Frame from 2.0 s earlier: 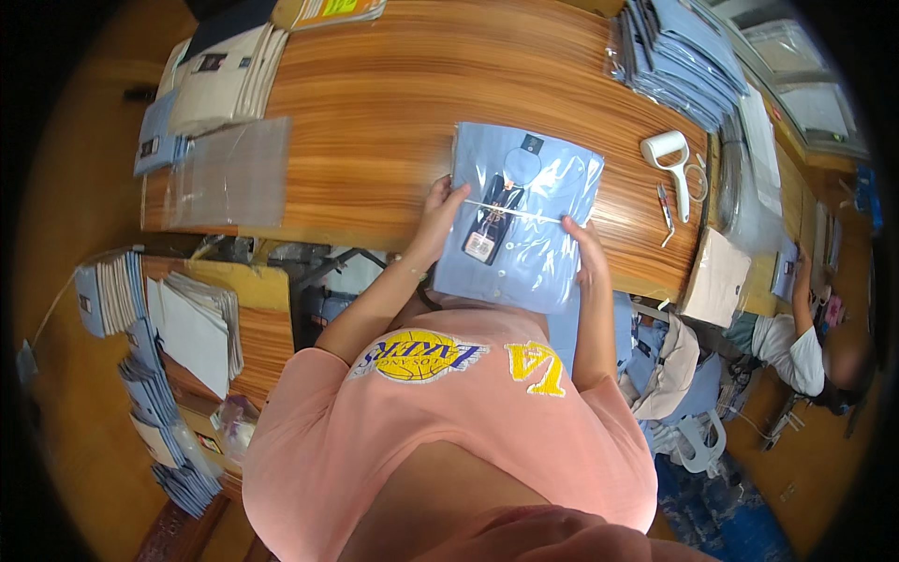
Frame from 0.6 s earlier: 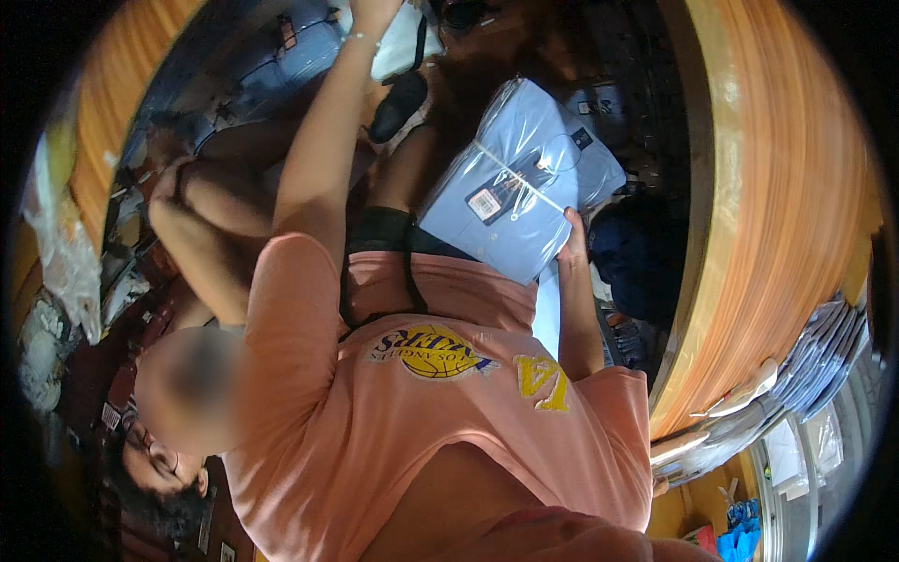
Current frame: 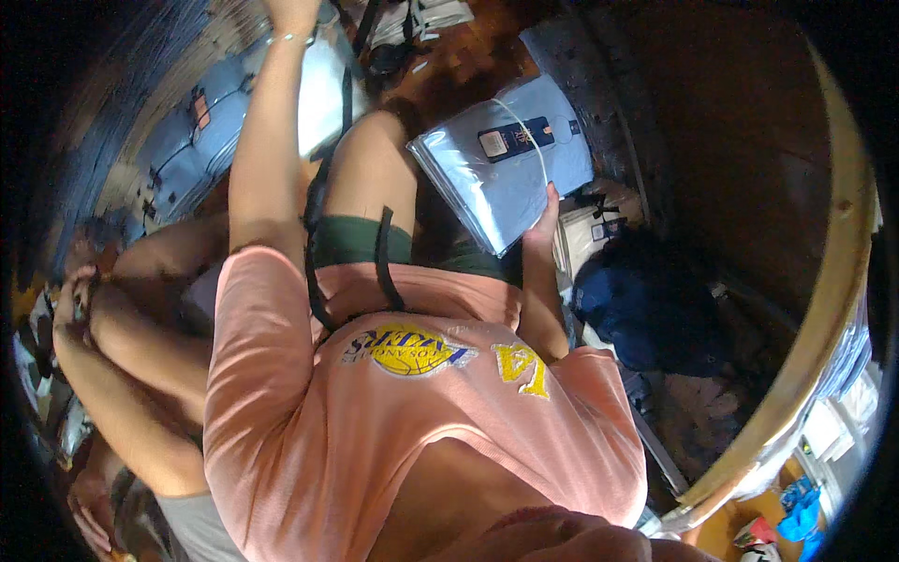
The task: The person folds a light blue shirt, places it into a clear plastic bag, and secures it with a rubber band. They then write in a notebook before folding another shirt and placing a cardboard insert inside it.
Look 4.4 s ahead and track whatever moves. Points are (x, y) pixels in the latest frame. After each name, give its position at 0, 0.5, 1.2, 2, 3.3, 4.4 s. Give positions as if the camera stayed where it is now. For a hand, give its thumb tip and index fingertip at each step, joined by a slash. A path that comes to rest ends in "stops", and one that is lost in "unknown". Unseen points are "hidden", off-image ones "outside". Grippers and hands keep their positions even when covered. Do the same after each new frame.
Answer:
tied bundle of bagged blue shirts: (506, 157) (519, 152) (575, 37) (579, 30) (605, 45) (562, 58)
left hand: outside (422, 121)/(387, 89) (482, 154)/(492, 145) (546, 12)/outside (541, 56)/(537, 34) outside
right hand: (550, 186)/(531, 174) (557, 173)/(544, 161) (611, 38)/(603, 27) (605, 29)/(619, 18) (599, 23)/(611, 11) (579, 83)/(604, 66)

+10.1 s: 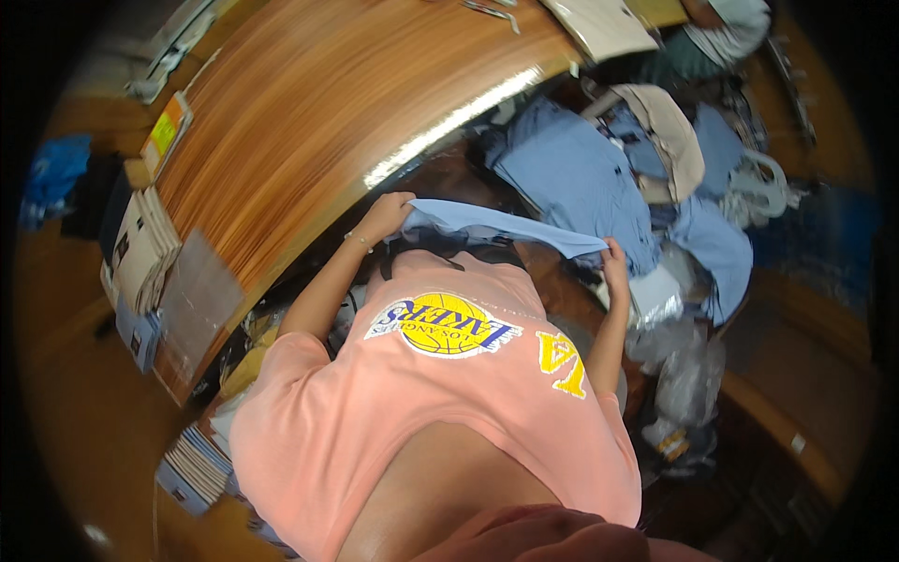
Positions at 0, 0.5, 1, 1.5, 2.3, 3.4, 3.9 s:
light blue long-sleeved shirt: (506, 225) (473, 156) outside (265, 97) (310, 127) (324, 129) (321, 139)
left hand: (413, 206)/(414, 205) (261, 178)/(266, 180) unknown
right hand: (603, 248)/(599, 245) (718, 114)/(713, 106) unknown

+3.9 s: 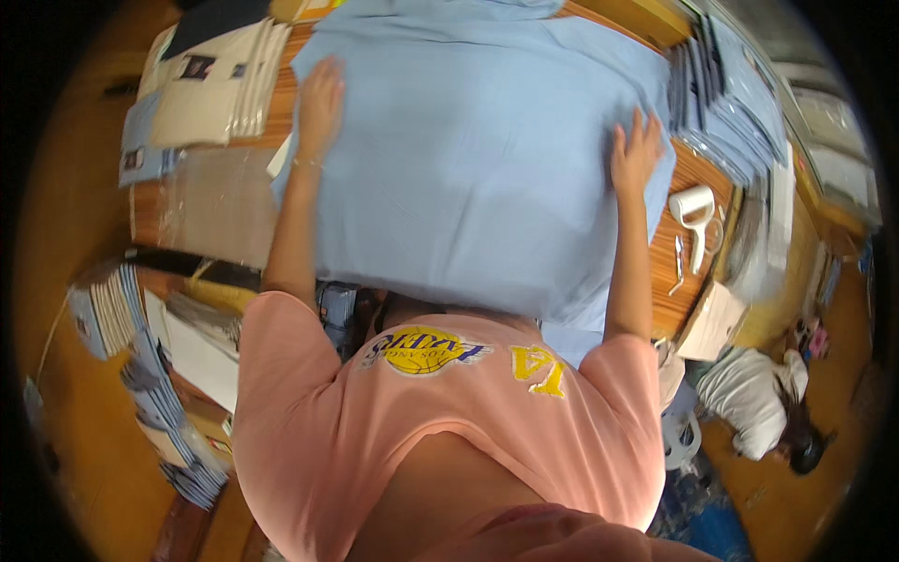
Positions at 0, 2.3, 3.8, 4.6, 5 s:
beige cardboard insert: hidden (418, 193) (330, 162) (325, 170) (327, 169)
left hand: (352, 87)/(350, 61) (303, 162)/(294, 161) (361, 197)/(349, 165) stops
right hand: (615, 130)/(634, 111) (506, 183)/(510, 174) (435, 134)/(447, 119) (431, 150)/(454, 104) (433, 150)/(450, 108)

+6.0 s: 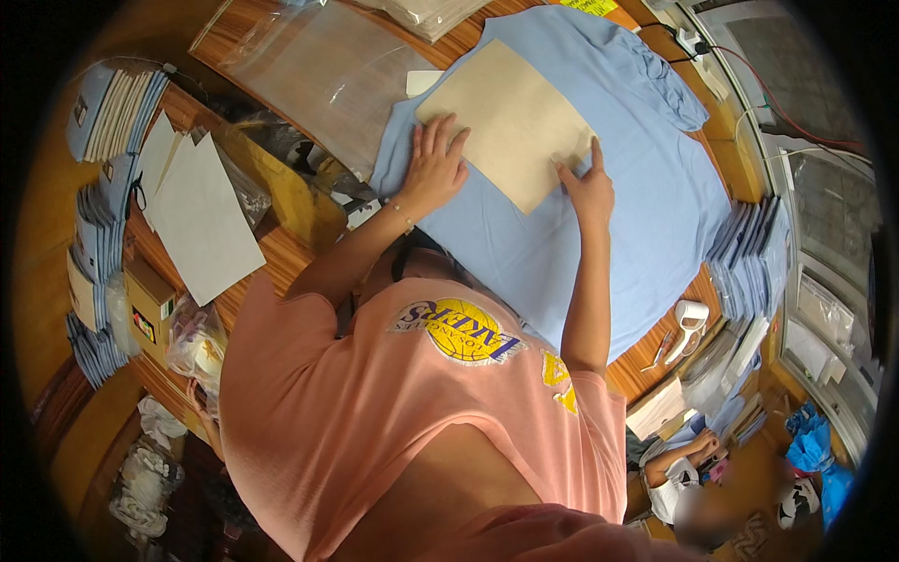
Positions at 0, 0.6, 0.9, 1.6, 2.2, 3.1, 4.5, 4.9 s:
light blue long-sleeved shirt: (555, 200) (556, 206) (548, 206) (584, 183) (593, 180) (568, 193) (568, 191) (564, 174)
beige cardboard insert: (506, 125) (475, 103) stops
left hand: (462, 163)/(468, 133) (439, 200)/(444, 210) (407, 202)/(422, 211) (591, 146)/(596, 127) (590, 151)/(590, 145) (556, 167)/(561, 161) (484, 114)/(485, 100) (486, 117)/(484, 105)
right hand: (564, 171)/(595, 147) (563, 366)/(577, 356) (569, 372)/(570, 367) (670, 314)/(669, 309) (675, 305)/(677, 297) (613, 310)/(634, 304) (521, 212)/(523, 192) (624, 50)/(639, 47)

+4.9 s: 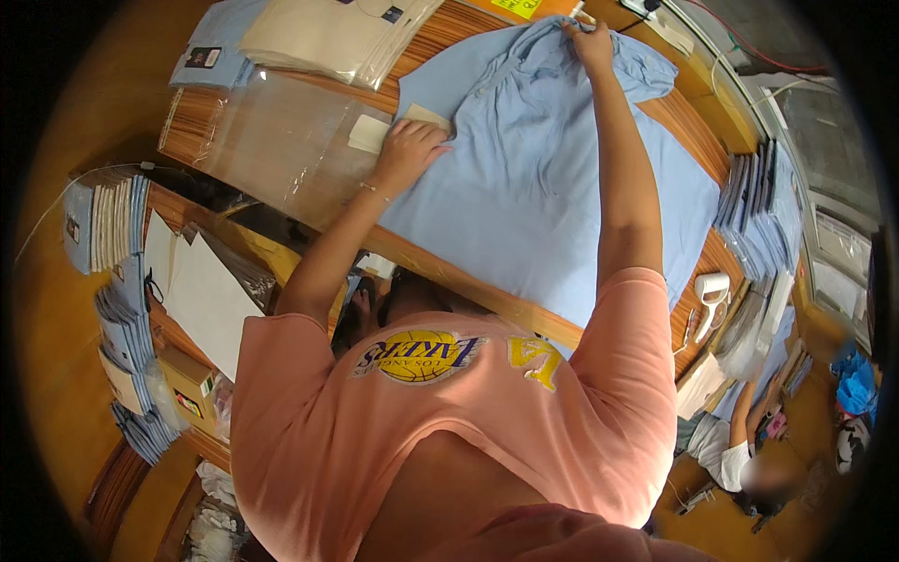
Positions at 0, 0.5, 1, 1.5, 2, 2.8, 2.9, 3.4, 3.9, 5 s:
light blue long-sleeved shirt: (548, 176) (546, 190) (558, 216) (565, 219) (567, 220) (573, 205) (570, 199) (572, 235) (543, 243) (574, 264)
left hand: (450, 148)/(443, 137) (454, 145)/(452, 120) (422, 174)/(435, 175) (364, 190)/(372, 184) (505, 223)/(519, 199) (570, 61)/(569, 43) (548, 39)/(542, 20) (467, 76)/(458, 56) (505, 256)/(521, 241) (516, 236)/(532, 221)
right hand: (568, 28)/(583, 20) (651, 42)/(651, 35) (611, 314)/(614, 299) (611, 329)/(608, 310) (667, 283)/(671, 280) (696, 203)/(696, 190) (702, 189)/(701, 176) (713, 304)/(722, 297) (663, 348)/(668, 340) (646, 326)/(657, 317)

